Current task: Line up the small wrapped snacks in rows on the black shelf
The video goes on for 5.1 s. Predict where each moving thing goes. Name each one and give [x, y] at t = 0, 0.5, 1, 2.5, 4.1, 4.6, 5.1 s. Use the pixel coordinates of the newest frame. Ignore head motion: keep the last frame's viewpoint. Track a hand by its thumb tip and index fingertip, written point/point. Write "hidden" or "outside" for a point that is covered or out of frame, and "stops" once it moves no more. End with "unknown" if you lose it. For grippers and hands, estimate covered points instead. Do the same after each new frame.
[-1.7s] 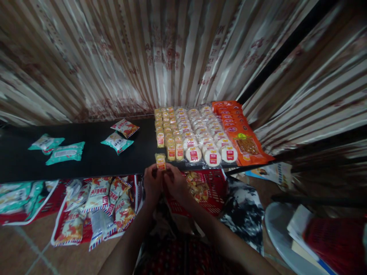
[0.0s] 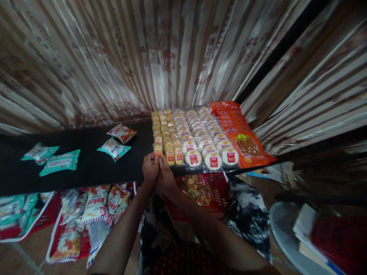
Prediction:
left hand: [156, 158]/[156, 155] [155, 158]/[154, 155] [153, 158]/[152, 156] [157, 156]/[154, 150] [160, 144]/[155, 137] unknown
right hand: [158, 170]/[157, 157] [159, 169]/[157, 156] [158, 169]/[155, 156] [172, 159]/[173, 147] [168, 150]/[168, 139] [166, 144]/[166, 133] [166, 140]/[166, 130]

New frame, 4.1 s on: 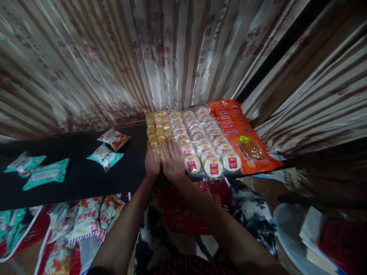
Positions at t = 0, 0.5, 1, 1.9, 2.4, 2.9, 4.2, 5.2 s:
right hand: [163, 157]/[163, 145] [160, 151]/[160, 139] [161, 146]/[160, 135] [159, 128]/[158, 120] [157, 126]/[157, 119] [157, 122]/[156, 116] [155, 117]/[156, 113] [163, 114]/[164, 110]

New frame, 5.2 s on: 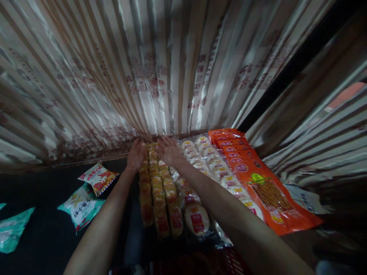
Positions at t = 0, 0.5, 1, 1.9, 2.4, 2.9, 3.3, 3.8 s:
left hand: [145, 145]/[147, 142] [186, 166]/[183, 151] [211, 185]/[198, 168] [227, 196]/[210, 179] [217, 204]/[203, 186] [218, 204]/[203, 185] [234, 225]/[219, 200] [236, 224]/[221, 199]
right hand: [157, 147]/[158, 140] [184, 150]/[181, 143] [190, 159]/[186, 150] [190, 159]/[186, 151] [176, 166]/[171, 157] stops

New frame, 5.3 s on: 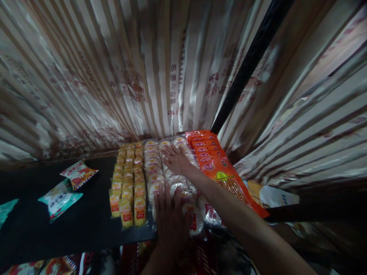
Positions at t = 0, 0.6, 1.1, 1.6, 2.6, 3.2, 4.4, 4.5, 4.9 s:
left hand: [188, 210]/[181, 190] [183, 213]/[176, 193] [183, 222]/[172, 200] [172, 232]/[168, 210] [186, 231]/[181, 211] [184, 228]/[179, 209] [175, 230]/[165, 209] [175, 228]/[165, 207] [176, 227]/[166, 205]
right hand: [163, 160]/[162, 152] [167, 166]/[163, 155] [194, 205]/[194, 186] [184, 213]/[186, 195] [201, 226]/[206, 209] [194, 221]/[197, 203] [189, 214]/[191, 197] stops

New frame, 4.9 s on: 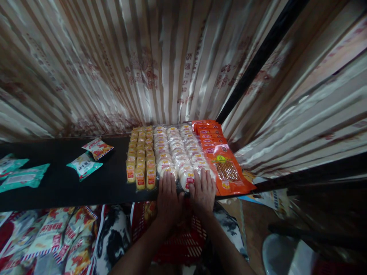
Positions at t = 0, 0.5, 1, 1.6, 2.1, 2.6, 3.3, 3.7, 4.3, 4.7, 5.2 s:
left hand: [181, 192]/[173, 176] [179, 193]/[174, 177] [181, 192]/[179, 178] [178, 196]/[179, 182] [168, 196]/[167, 181] [165, 194]/[163, 181] [165, 190]/[168, 178] [165, 191]/[169, 179] stops
right hand: [191, 184]/[195, 171] [191, 184]/[196, 171] [189, 187]/[196, 175] [185, 193]/[193, 179] [174, 191]/[177, 178] [171, 187]/[174, 174] [187, 182]/[190, 170] [196, 185]/[204, 174] [188, 178]/[198, 167] [187, 175]/[194, 164] [184, 176]/[189, 163]

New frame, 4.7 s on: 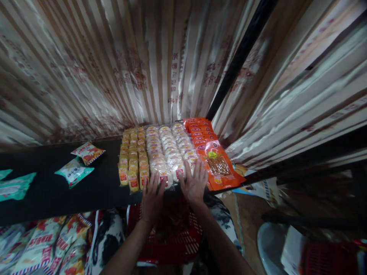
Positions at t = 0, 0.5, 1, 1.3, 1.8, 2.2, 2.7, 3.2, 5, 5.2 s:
left hand: [161, 191]/[165, 180] [162, 192]/[165, 179] [140, 190]/[136, 177] [119, 181]/[116, 170] [121, 170]/[118, 162] [124, 169]/[123, 162] [121, 168]/[118, 161] [114, 142]/[118, 139] [120, 126]/[129, 128] [121, 126]/[129, 128]
right hand: [180, 173]/[186, 161] [177, 174]/[182, 161] [148, 188]/[146, 172] [136, 179]/[134, 166] [128, 173]/[130, 160] [129, 172]/[132, 160] [128, 170]/[130, 157] [129, 150]/[130, 140] [131, 134]/[133, 129] [132, 135]/[133, 129]

